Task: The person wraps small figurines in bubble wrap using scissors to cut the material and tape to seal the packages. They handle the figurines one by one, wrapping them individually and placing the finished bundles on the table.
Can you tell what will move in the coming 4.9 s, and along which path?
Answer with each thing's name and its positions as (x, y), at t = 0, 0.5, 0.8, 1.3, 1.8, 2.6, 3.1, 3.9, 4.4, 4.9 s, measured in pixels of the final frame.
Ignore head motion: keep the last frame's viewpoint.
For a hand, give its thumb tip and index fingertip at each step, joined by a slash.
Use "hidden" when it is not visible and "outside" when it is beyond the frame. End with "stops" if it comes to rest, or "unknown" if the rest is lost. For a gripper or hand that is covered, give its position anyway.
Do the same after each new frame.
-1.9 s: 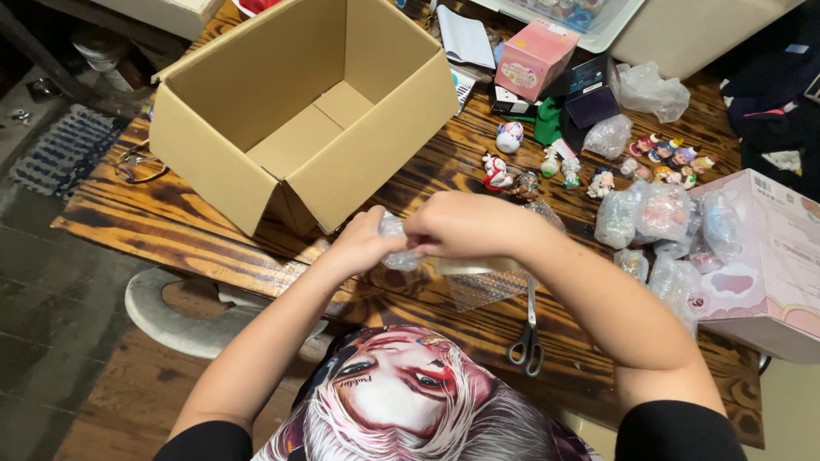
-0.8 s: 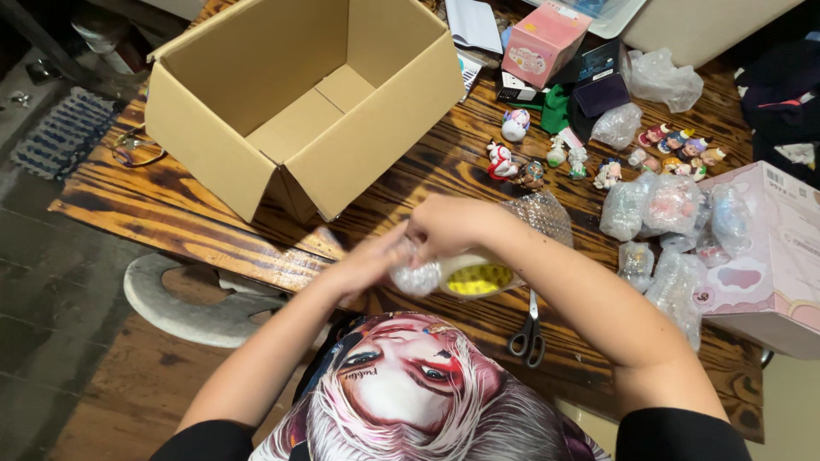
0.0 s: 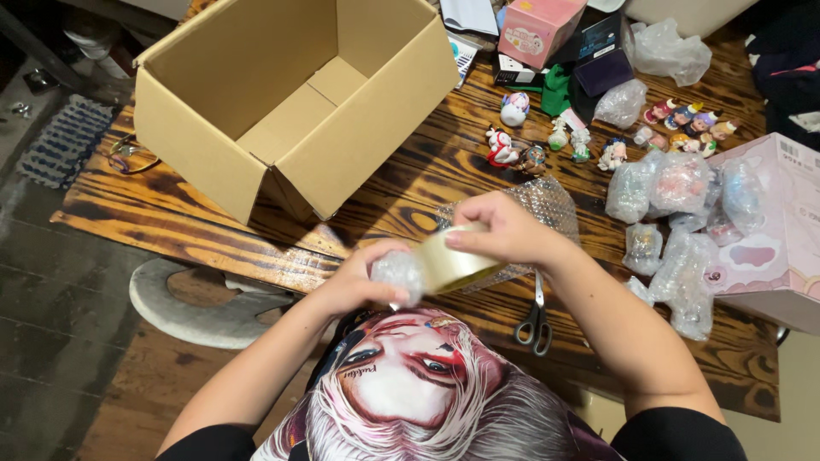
bubble-wrapped figurine: (397, 277) (409, 285) (409, 304) (423, 366) (453, 382) (453, 388) (458, 385) (430, 263) (436, 243) (418, 231)
roll of clear packing tape: (457, 259) (463, 252) (464, 258) (518, 381) (562, 301) (475, 252) (452, 256) (504, 263) (463, 256) (480, 245)
left hand: (402, 298)/(411, 254) (393, 293)/(419, 256) (398, 327)/(417, 261) (416, 404)/(457, 326) (438, 420)/(477, 358) (435, 394)/(462, 358) (438, 415)/(463, 353) (368, 248)/(387, 239) (444, 286)/(449, 193) (435, 264)/(441, 205)
right hand: (452, 241)/(465, 242) (449, 260)/(487, 242) (455, 303)/(479, 270) (560, 449)/(573, 411) (534, 364)/(594, 357) (451, 297)/(487, 289) (431, 300)/(461, 290) (473, 208)/(493, 242) (442, 201)/(460, 228) (493, 204)/(475, 219)

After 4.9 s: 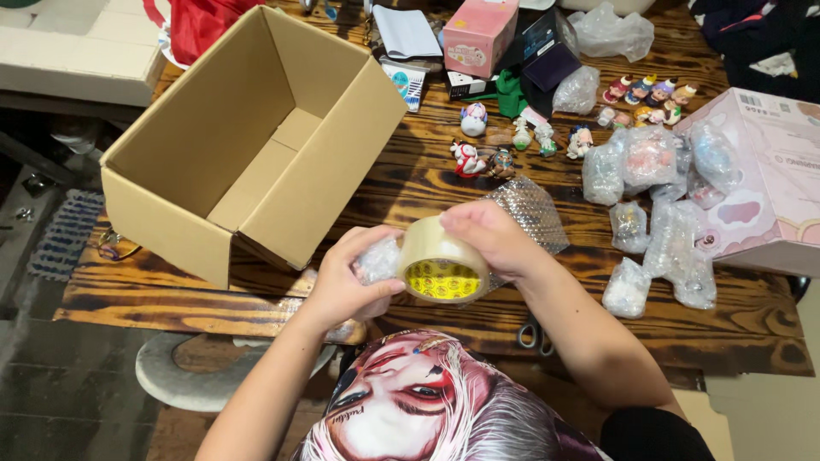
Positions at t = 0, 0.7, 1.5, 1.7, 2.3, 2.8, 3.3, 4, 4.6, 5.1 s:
bubble-wrapped figurine: (379, 261) (382, 252) (377, 311) (382, 313) (382, 303) (380, 301) (379, 299) (378, 297) (372, 287) (370, 286)
roll of clear packing tape: (443, 261) (444, 255) (399, 290) (390, 297) (423, 305) (420, 305) (421, 322) (422, 297) (425, 297) (429, 299)
left hand: (402, 290)/(396, 232) (383, 255)/(373, 203) (363, 273)/(364, 270) (361, 273)/(360, 274) (359, 274)/(362, 274) (353, 275)/(360, 275) (404, 301)/(401, 278) (396, 321)/(397, 277) (416, 318)/(398, 276) (410, 304)/(399, 276)
right hand: (447, 220)/(434, 237) (418, 234)/(435, 245) (364, 285)/(376, 284) (365, 283)/(383, 282) (409, 289)/(427, 295) (407, 293)/(428, 302) (403, 292)/(417, 296) (403, 289)/(420, 282) (400, 279)/(420, 280) (399, 279)/(418, 277)

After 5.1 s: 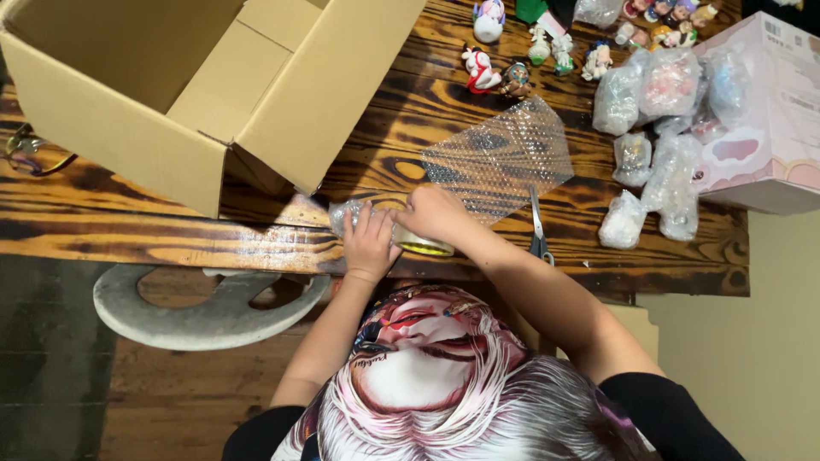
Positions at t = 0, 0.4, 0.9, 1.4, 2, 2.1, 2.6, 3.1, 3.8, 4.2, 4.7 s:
bubble-wrapped figurine: (356, 220) (353, 221) (353, 224) (360, 224) (425, 222) (428, 225) (410, 221) (390, 241) (369, 257) stops
roll of clear packing tape: (424, 239) (425, 241) (419, 248) (428, 242) (472, 224) (478, 227) (450, 224) (433, 207) stops
gray-handled scissors: (538, 236) (538, 236) (538, 236) (538, 236) (538, 236) (538, 236) (538, 236) (542, 249) (437, 279) (433, 276) (475, 281)
left hand: (399, 241)/(390, 211) (394, 231)/(388, 213) (392, 231)/(386, 214) (386, 264)/(412, 221) (439, 247)/(442, 190) (444, 252)/(449, 204) (430, 230)/(421, 206) (399, 225)/(390, 212) (382, 238)/(388, 231) (388, 243)/(393, 228) (386, 244)/(392, 228)
right hand: (394, 217)/(413, 215) (406, 221)/(422, 225) (404, 231)/(417, 234) (417, 229)/(434, 233) (453, 202)/(465, 203) (457, 198)/(467, 203) (459, 198)/(461, 197) (535, 271)/(547, 272) (459, 306)/(446, 298) (440, 301)/(434, 297) (492, 303)/(495, 291)

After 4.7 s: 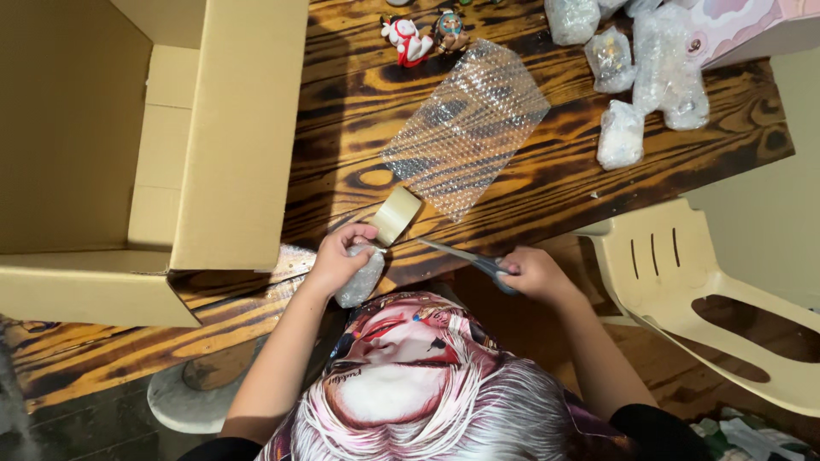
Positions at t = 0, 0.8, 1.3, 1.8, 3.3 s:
bubble-wrapped figurine: (360, 275) (362, 274) (354, 279) (319, 290) (625, 169)
roll of clear packing tape: (396, 215) (395, 207) (401, 179) (366, 183) (378, 189)
left hand: (372, 253)/(374, 235) (371, 249)/(377, 231) (359, 257)/(361, 239) (338, 254)/(331, 237) (506, 163)/(515, 150)
right hand: (501, 279)/(502, 264) (388, 213)/(384, 179) (381, 206)/(378, 172) (346, 221)/(347, 175) (618, 188)/(617, 150)

